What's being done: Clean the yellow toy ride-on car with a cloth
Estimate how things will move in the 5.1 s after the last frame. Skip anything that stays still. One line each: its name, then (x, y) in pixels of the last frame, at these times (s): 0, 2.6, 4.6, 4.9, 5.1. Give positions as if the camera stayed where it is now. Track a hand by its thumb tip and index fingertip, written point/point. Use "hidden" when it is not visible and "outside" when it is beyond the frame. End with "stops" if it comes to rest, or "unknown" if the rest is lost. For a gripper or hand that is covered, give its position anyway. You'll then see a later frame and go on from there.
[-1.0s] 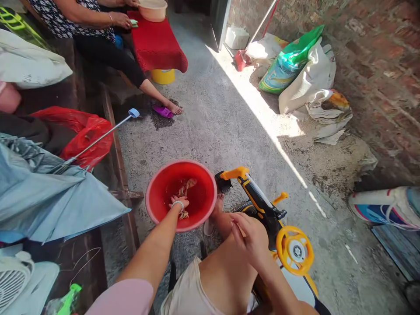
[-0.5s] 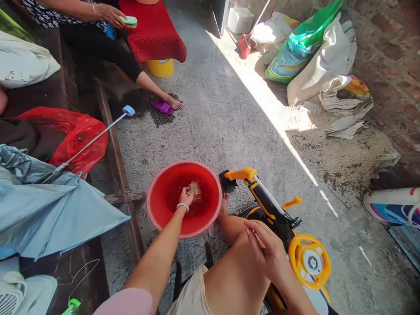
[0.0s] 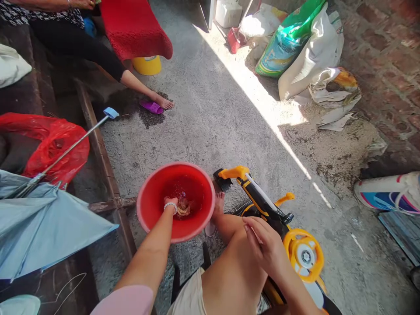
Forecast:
beige cloth: (184, 208) (162, 218) (172, 217) (182, 204) (212, 229)
left hand: (184, 197)/(177, 192) (169, 197)/(168, 205) (174, 202)/(171, 218) (177, 194)/(176, 201) unknown
right hand: (248, 230)/(239, 222) (174, 205)/(171, 200) (178, 217)/(177, 211) (186, 219)/(186, 196) (216, 221)/(216, 197)

